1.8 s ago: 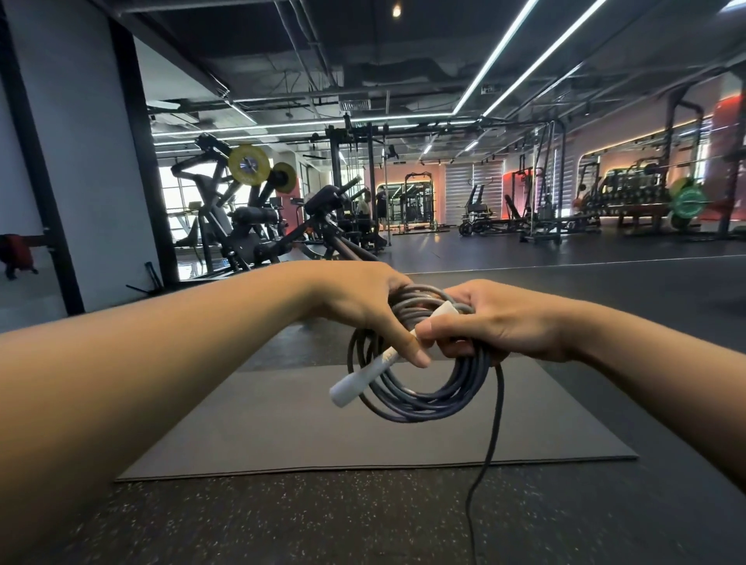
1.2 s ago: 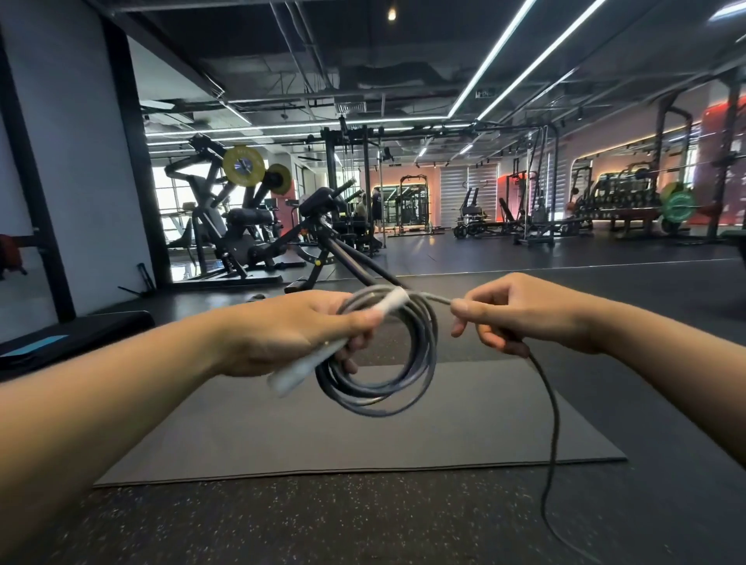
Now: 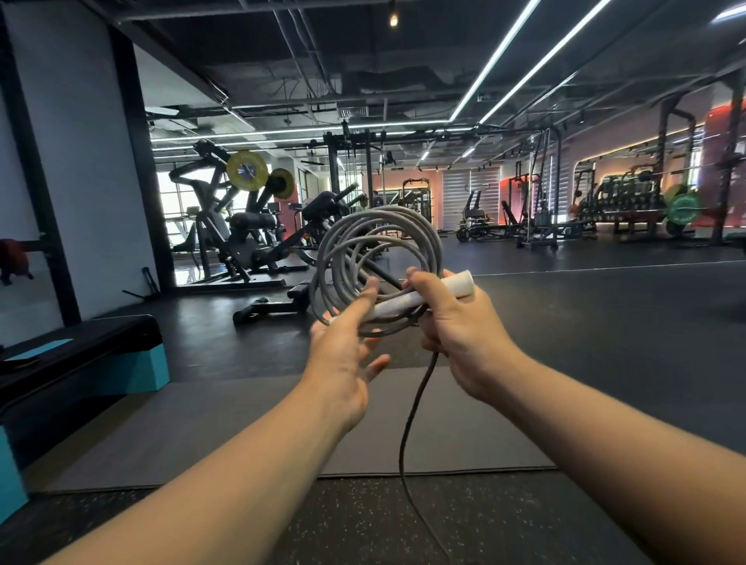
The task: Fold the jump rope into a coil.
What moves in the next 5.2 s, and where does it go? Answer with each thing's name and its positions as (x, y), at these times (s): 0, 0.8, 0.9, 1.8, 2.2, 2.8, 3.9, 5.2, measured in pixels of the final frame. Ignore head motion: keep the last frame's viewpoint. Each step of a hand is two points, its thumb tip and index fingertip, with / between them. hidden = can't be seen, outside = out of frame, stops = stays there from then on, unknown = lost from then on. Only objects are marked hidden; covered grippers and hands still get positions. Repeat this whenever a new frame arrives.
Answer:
gray jump rope with white handle: (379, 273) (413, 386) (417, 385) (432, 394) (433, 397) (359, 369) (382, 374) (338, 298)
left hand: (380, 280)/(354, 296) (437, 294)/(427, 304) (433, 294)/(432, 281) (418, 356)/(417, 321) (423, 357)/(417, 350) (351, 338)/(344, 338) (374, 333)/(370, 318) (294, 299)/(308, 310)
right hand: (409, 277)/(417, 290) (399, 355)/(400, 333) (397, 350)/(402, 324) (410, 358)/(395, 276) (411, 348)/(382, 248) (440, 297)/(445, 338) (396, 339)/(407, 355) (399, 345)/(396, 329)

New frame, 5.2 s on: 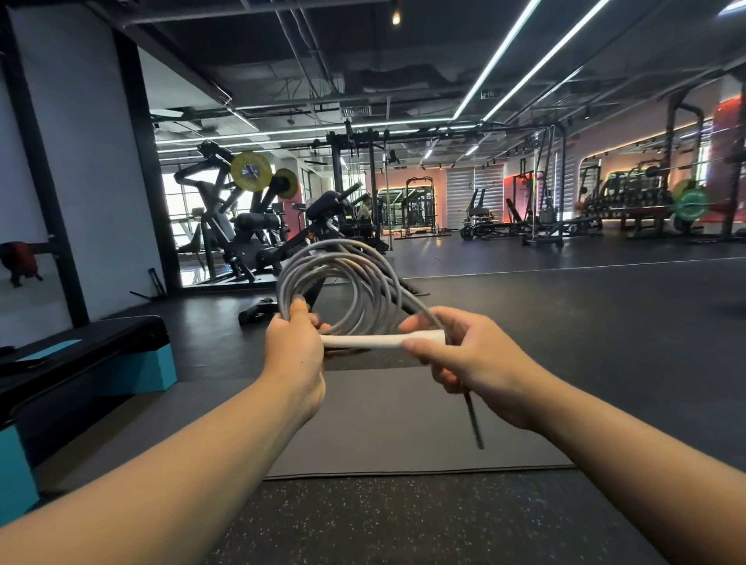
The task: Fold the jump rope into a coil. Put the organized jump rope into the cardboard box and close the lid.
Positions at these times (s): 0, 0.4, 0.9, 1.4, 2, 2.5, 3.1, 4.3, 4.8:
gray jump rope with white handle: (344, 297) (366, 312) (369, 324) (366, 392) (331, 405) (152, 451) hidden outside outside
left hand: (301, 299)/(314, 309) (330, 319)/(353, 330) (352, 334)/(287, 311) (378, 357)/(396, 306) (329, 392)/(329, 386) (170, 452)/(183, 407) unknown
right hand: (405, 344)/(403, 327) (372, 316)/(386, 336) (386, 332)/(375, 359) (368, 375)/(373, 360) (336, 378)/(344, 374) (196, 432)/(184, 403) outside outside outside

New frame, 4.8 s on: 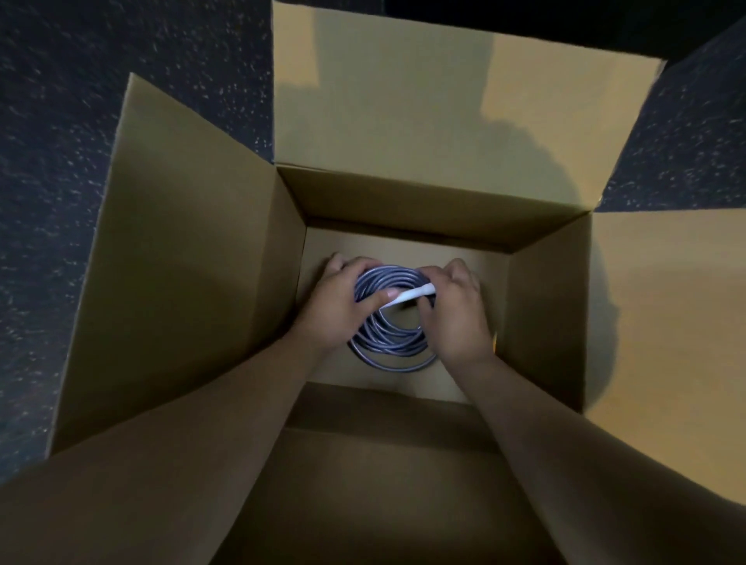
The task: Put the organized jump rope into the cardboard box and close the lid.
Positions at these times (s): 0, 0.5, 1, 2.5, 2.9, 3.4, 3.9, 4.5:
gray jump rope with white handle: (392, 312) (401, 309) (524, 246) (524, 246) (524, 246) (524, 246) hidden hidden
brown cardboard box: (402, 309) (402, 309) (402, 309) (424, 314) (441, 311) (441, 297) (431, 315) (420, 309)
left hand: (394, 292)/(383, 268) (382, 277)/(359, 250) (297, 141)/(230, 100) (377, 334)/(380, 238) outside/(460, 286) (417, 439)/(480, 273) (401, 326)/(411, 256) (396, 317)/(402, 262)
right hand: (425, 296)/(421, 271) (425, 306)/(440, 267) (691, 292)/(678, 248) (466, 346)/(466, 270) (465, 229)/(486, 132) (460, 141)/(492, 21) (462, 339)/(442, 274) (431, 331)/(435, 273)

